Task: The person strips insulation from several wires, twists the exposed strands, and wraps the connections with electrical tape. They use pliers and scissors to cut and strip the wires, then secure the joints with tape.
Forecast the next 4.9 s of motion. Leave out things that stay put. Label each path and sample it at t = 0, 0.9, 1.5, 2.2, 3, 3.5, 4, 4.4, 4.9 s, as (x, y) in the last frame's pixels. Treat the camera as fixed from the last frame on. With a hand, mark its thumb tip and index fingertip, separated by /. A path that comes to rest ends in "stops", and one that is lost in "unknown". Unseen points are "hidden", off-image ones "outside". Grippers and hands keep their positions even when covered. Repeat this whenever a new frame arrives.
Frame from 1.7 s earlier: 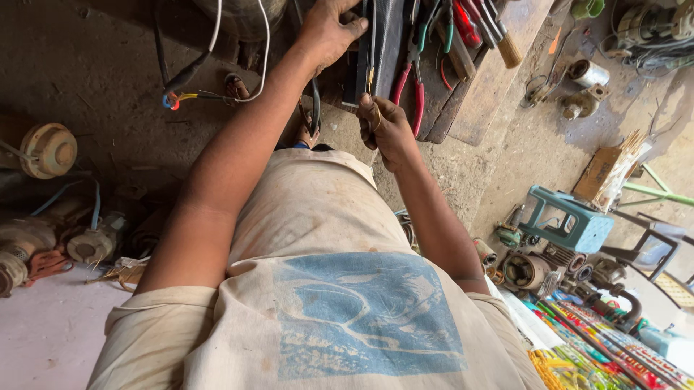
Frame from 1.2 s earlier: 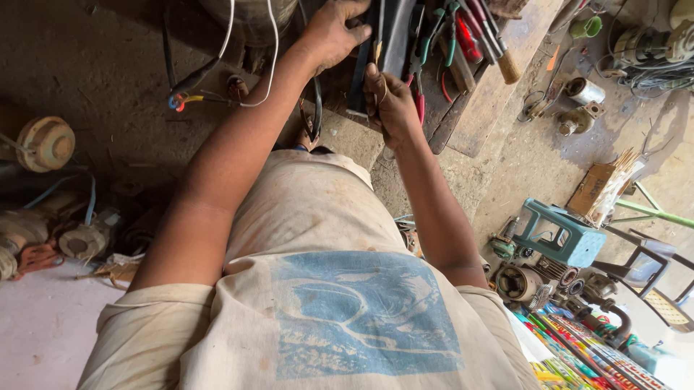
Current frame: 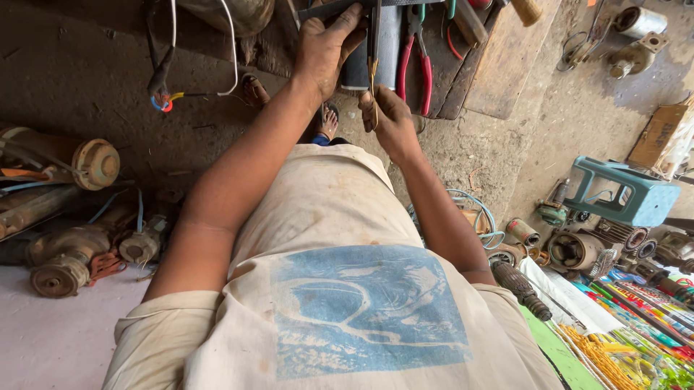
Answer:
brass-handled scissors: (372, 63) (385, 54) stops
black tape strip: (331, 10) (322, 93) (317, 120) (320, 141) (330, 151) (339, 159) (334, 171) (326, 171) (313, 159)
left hand: outside (319, 104)/(320, 98) (320, 132)/(321, 125) (312, 155)/(315, 145) (287, 152)/(279, 147) (332, 183)/(326, 164) (324, 190)/(316, 174) (287, 161)/(289, 159) (308, 165)/(301, 153)
right hand: (360, 87)/(358, 101) (351, 103)/(344, 90) (327, 134)/(323, 123) (327, 155)/(328, 138) (377, 154)/(377, 150) (354, 174)/(352, 168) (344, 178)/(345, 178) (352, 173)/(353, 171) (319, 164)/(319, 142)

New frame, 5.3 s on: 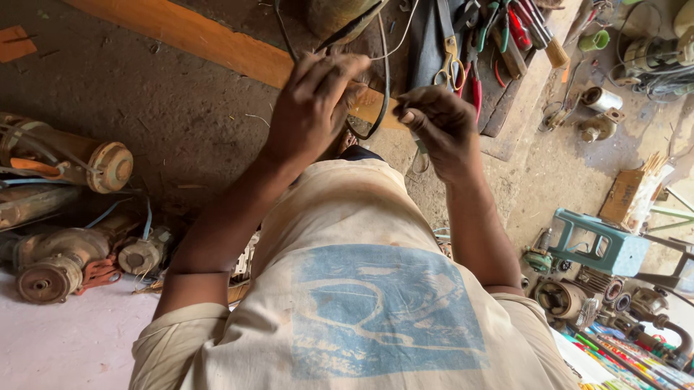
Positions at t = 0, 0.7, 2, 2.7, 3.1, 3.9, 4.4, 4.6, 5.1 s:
black tape strip: (418, 139) (399, 125) (398, 121) (486, 40) (443, 75) (379, 128) (383, 129) (378, 116) (389, 116)
cable with spliced colored wires: (349, 60) (349, 60) (349, 60) (367, 56) (351, 93) (369, 99) stops
left hand: (366, 85)/(365, 58) (396, 131)/(396, 114) (385, 127)/(381, 114) (337, 63)/(328, 52) (347, 94)/(356, 83) (370, 111)/(366, 84) (372, 104)/(367, 92) (375, 104)/(370, 96) (374, 110)/(375, 94)
right hand: (408, 118)/(409, 101) (416, 119)/(414, 119) (408, 124)/(411, 116) (513, 29)/(505, 22) (470, 65)/(467, 58) (378, 107)/(375, 102) (384, 108)/(379, 103) (414, 87)/(416, 80) (398, 78)/(398, 72)

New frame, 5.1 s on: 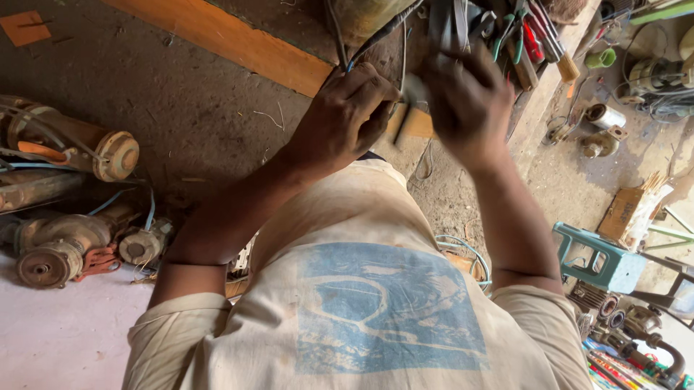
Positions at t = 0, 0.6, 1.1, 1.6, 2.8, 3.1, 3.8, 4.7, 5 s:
black tape strip: (403, 117) (374, 55) (410, 152) (387, 63) (402, 127) (389, 58) hidden (402, 59) (383, 42)
cable with spliced colored wires: (393, 100) (392, 94) (398, 97) (388, 95) (402, 84) (404, 85) (404, 84) (407, 82) (399, 78)
left hand: (389, 111)/(391, 96) (396, 103)/(392, 87) (385, 105)/(391, 90) (388, 103)/(385, 88) (394, 89)/(390, 80) (394, 96)/(392, 77) (395, 91)/(393, 78) (397, 93)/(396, 72) (399, 88)/(394, 71)
right hand: (415, 81)/(415, 76) (420, 76)/(423, 57) (405, 100)/(408, 92) (415, 85)/(422, 61) (397, 87)/(406, 83) (393, 46)/(398, 43) (418, 65)/(414, 65) (417, 48)/(415, 44) (409, 56)/(410, 50)

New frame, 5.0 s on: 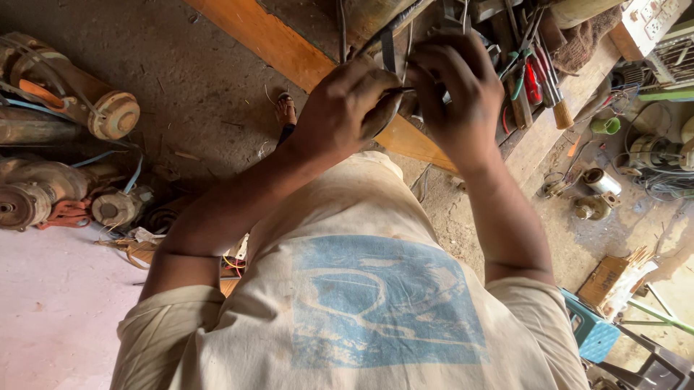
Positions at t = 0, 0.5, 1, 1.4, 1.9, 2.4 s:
black tape strip: (388, 52) (394, 89) (399, 123) (399, 79) (389, 127) (402, 77)
left hand: (398, 102)/(395, 83) (386, 106)/(386, 91) (396, 107)/(395, 90) (392, 108)/(390, 90) (394, 107)/(390, 94) (384, 103)/(393, 85)
right hand: (412, 71)/(414, 65) (412, 77)/(412, 73) (415, 94)/(417, 87) (412, 60)/(411, 58) (400, 104)/(399, 104) (403, 59)/(405, 49)

